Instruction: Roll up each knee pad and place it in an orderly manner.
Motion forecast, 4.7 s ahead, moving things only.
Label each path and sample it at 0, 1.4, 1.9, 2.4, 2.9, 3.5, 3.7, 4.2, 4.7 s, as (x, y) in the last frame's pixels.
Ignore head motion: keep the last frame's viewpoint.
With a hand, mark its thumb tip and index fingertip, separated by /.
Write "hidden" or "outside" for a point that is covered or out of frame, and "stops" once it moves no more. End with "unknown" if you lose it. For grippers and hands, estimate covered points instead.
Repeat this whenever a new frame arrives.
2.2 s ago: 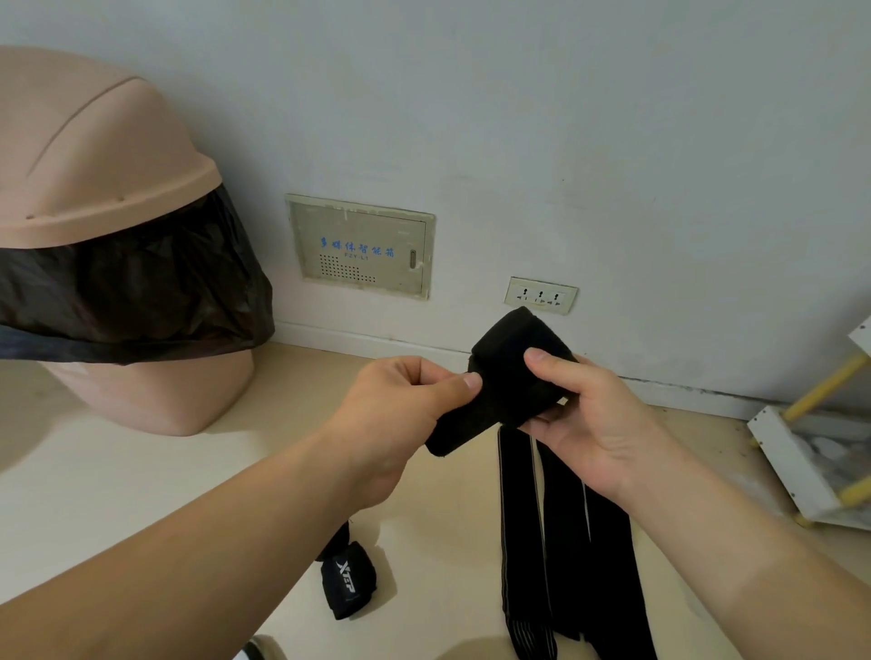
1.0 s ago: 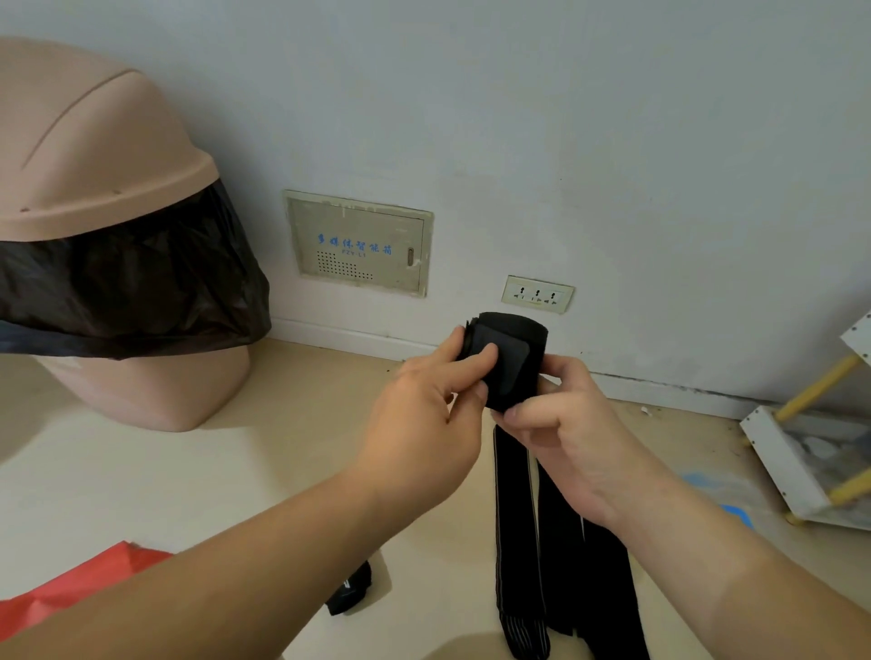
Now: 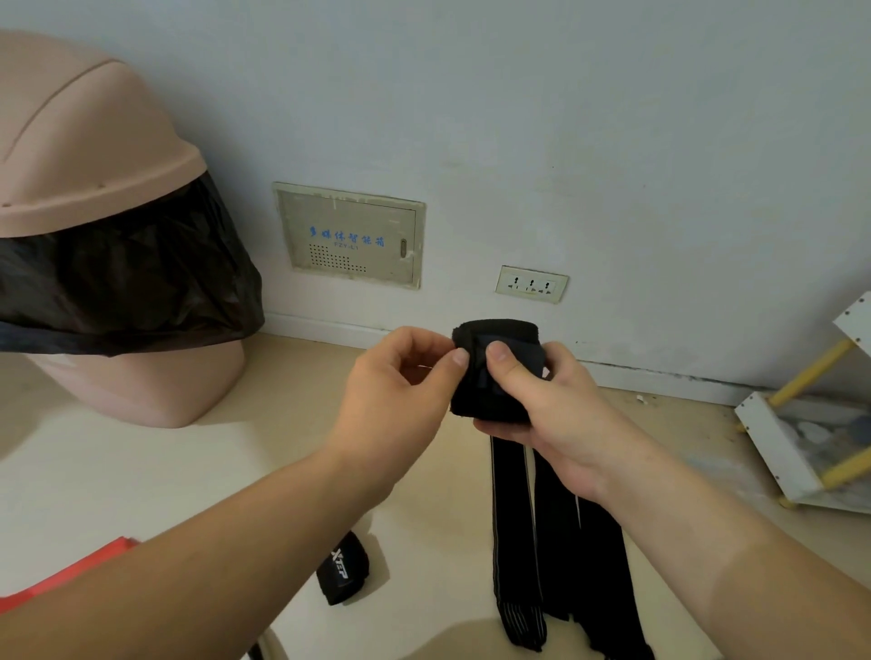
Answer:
black rolled knee wrap: (493, 367) (485, 483) (433, 561) (396, 503) (383, 510) (368, 517) stops
black knee wrap with gray stripes: (513, 524) (513, 524) (513, 524) (513, 524) (513, 524) (509, 504) (502, 506) (475, 498) (507, 527)
left hand: (457, 353)/(459, 356) (524, 525)/(471, 472) (460, 597)/(423, 538) (400, 514)/(384, 487) (386, 518)/(388, 482) (498, 567)/(486, 553) (510, 558)/(493, 559) (477, 518)/(475, 518) (502, 577)/(514, 556)
right hand: (487, 350)/(500, 359) (515, 459)/(504, 486) (450, 512)/(459, 557) (415, 496)/(412, 507) (462, 520)/(457, 527) (527, 571)/(523, 573) (529, 574)/(521, 577) (513, 539)/(503, 565) (503, 452)/(489, 481)

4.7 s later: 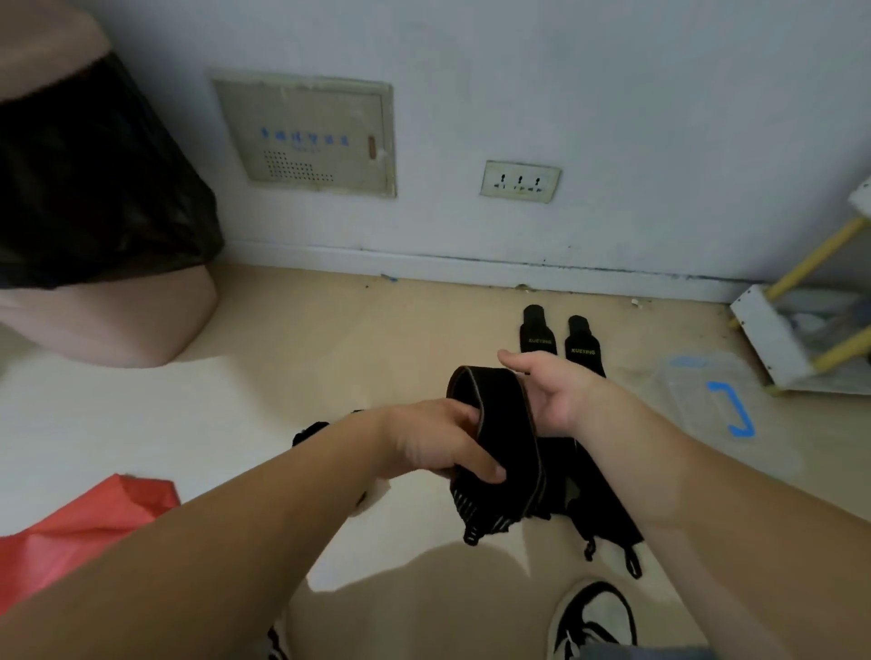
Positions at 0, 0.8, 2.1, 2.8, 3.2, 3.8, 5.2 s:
black knee wrap with gray stripes: (501, 429) (437, 424) (503, 410) (454, 348) (468, 331) (454, 284) (472, 374)
left hand: (497, 475)/(509, 455) (472, 365)/(493, 339) (482, 308)/(507, 306) (446, 251)/(471, 280) (438, 288)/(471, 282) (390, 245)/(402, 273) (424, 269)/(451, 271)
right hand: (494, 355)/(480, 387) (469, 266)/(440, 308) (508, 193)/(486, 253) (455, 218)/(438, 258) (461, 228)/(448, 275) (458, 226)/(447, 269) (465, 260)/(452, 267)

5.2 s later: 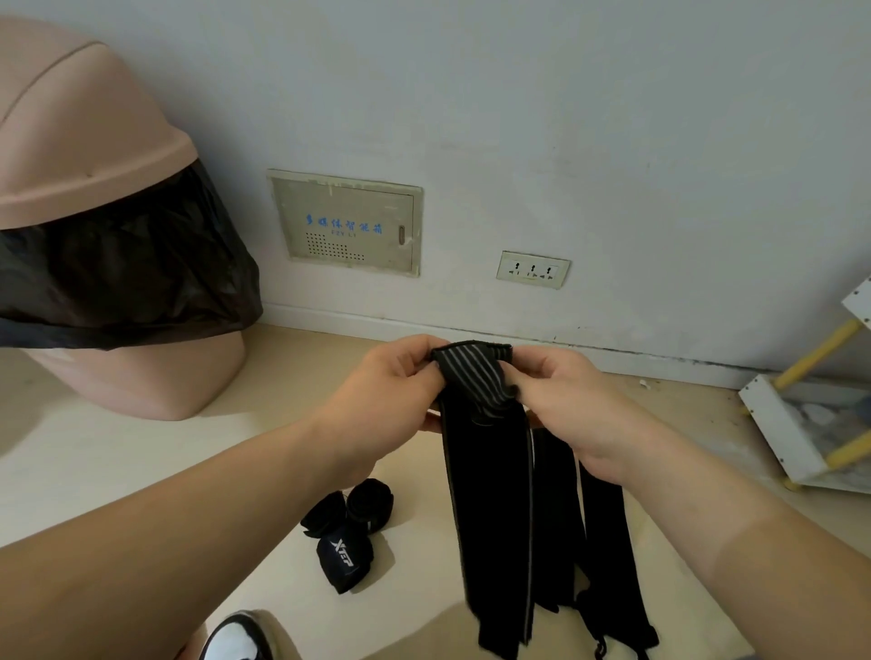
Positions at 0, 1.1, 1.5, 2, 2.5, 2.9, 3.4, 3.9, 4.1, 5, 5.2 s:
black knee wrap with gray stripes: (487, 469) (474, 474) (471, 420) (484, 460) (460, 419) (502, 433) (463, 417) (482, 438) (482, 418) (485, 408) (485, 421)
left hand: (449, 370)/(472, 373) (436, 374)/(469, 367) (432, 372)/(470, 361) (432, 362)/(464, 338) (433, 364)/(481, 348) (461, 336)/(484, 353) (453, 358)/(450, 369) (456, 350)/(462, 354) (454, 328)/(481, 378) (476, 364)/(477, 344) (477, 347)/(490, 357)
right hand: (484, 363)/(472, 367) (497, 373)/(474, 354) (495, 369)/(475, 349) (503, 359)/(484, 336) (488, 356)/(487, 352) (504, 355)/(498, 342) (491, 350)/(473, 342) (505, 352)/(480, 329) (503, 352)/(474, 330) (489, 354)/(477, 345) (478, 377)/(476, 349)

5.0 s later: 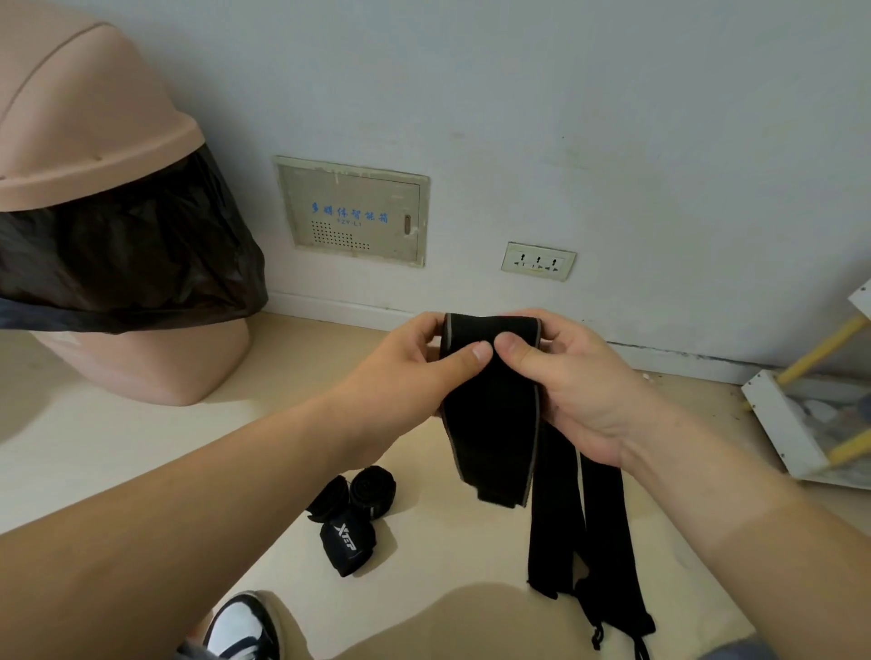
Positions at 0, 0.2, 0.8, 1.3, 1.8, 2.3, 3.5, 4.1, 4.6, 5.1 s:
black knee wrap with gray stripes: (491, 395) (491, 407) (488, 394) (475, 397) (484, 400) (490, 384) (491, 347) (479, 355) (501, 365) (482, 386)
left hand: (483, 351)/(484, 331) (484, 333)/(497, 345) (490, 358)/(484, 326) (473, 331)/(478, 331) (488, 339)/(494, 351) (476, 345)/(480, 319) (475, 369)/(474, 380) (448, 333)/(458, 330) (465, 373)/(493, 366) (483, 415)/(486, 394)
right hand: (496, 341)/(484, 332) (485, 364)/(483, 336) (492, 339)/(480, 344) (471, 365)/(474, 329) (483, 371)/(488, 337) (486, 322)/(470, 347) (500, 326)/(507, 337) (468, 366)/(471, 333) (477, 369)/(480, 348) (476, 387)/(472, 383)

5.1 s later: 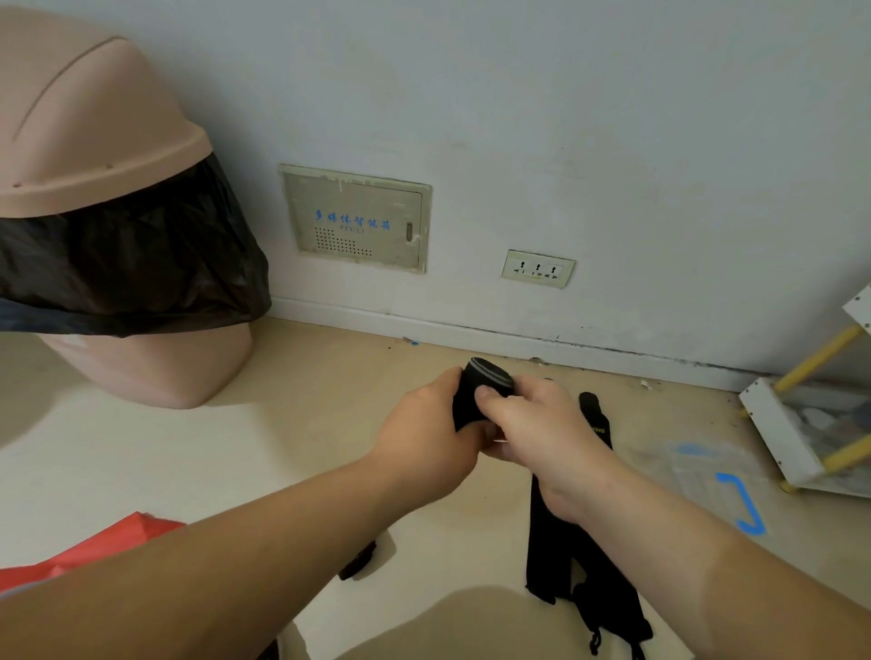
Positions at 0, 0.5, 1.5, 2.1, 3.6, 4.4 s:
black knee wrap with gray stripes: (482, 391) (501, 421) (435, 526) (412, 521) (406, 530) (406, 530)
black knee wrap with yellow logo: (547, 533) (547, 533) (547, 533) (547, 533) (562, 464) (558, 466)
left hand: (482, 419)/(485, 398) (496, 439)/(514, 414) (444, 527)/(423, 509) (399, 533)/(403, 513) (535, 544)/(521, 539) (527, 554)/(513, 544)
right hand: (476, 391)/(472, 388) (485, 421)/(482, 400) (473, 496)/(468, 494) (431, 525)/(424, 523) (572, 560)/(570, 544) (560, 565)/(551, 562)

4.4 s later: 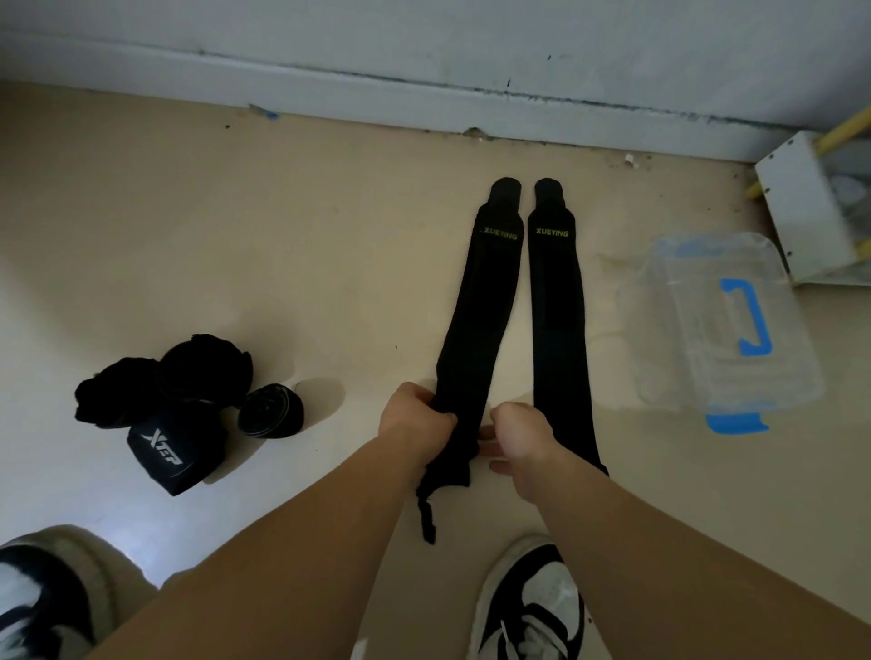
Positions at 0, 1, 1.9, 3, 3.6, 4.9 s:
black knee wrap with yellow logo: (479, 333) (387, 500) hidden hidden (183, 136) hidden
left hand: (452, 417)/(434, 404) (387, 388)/(383, 405) unknown
right hand: (497, 424)/(485, 420) (414, 430)/(407, 425) unknown

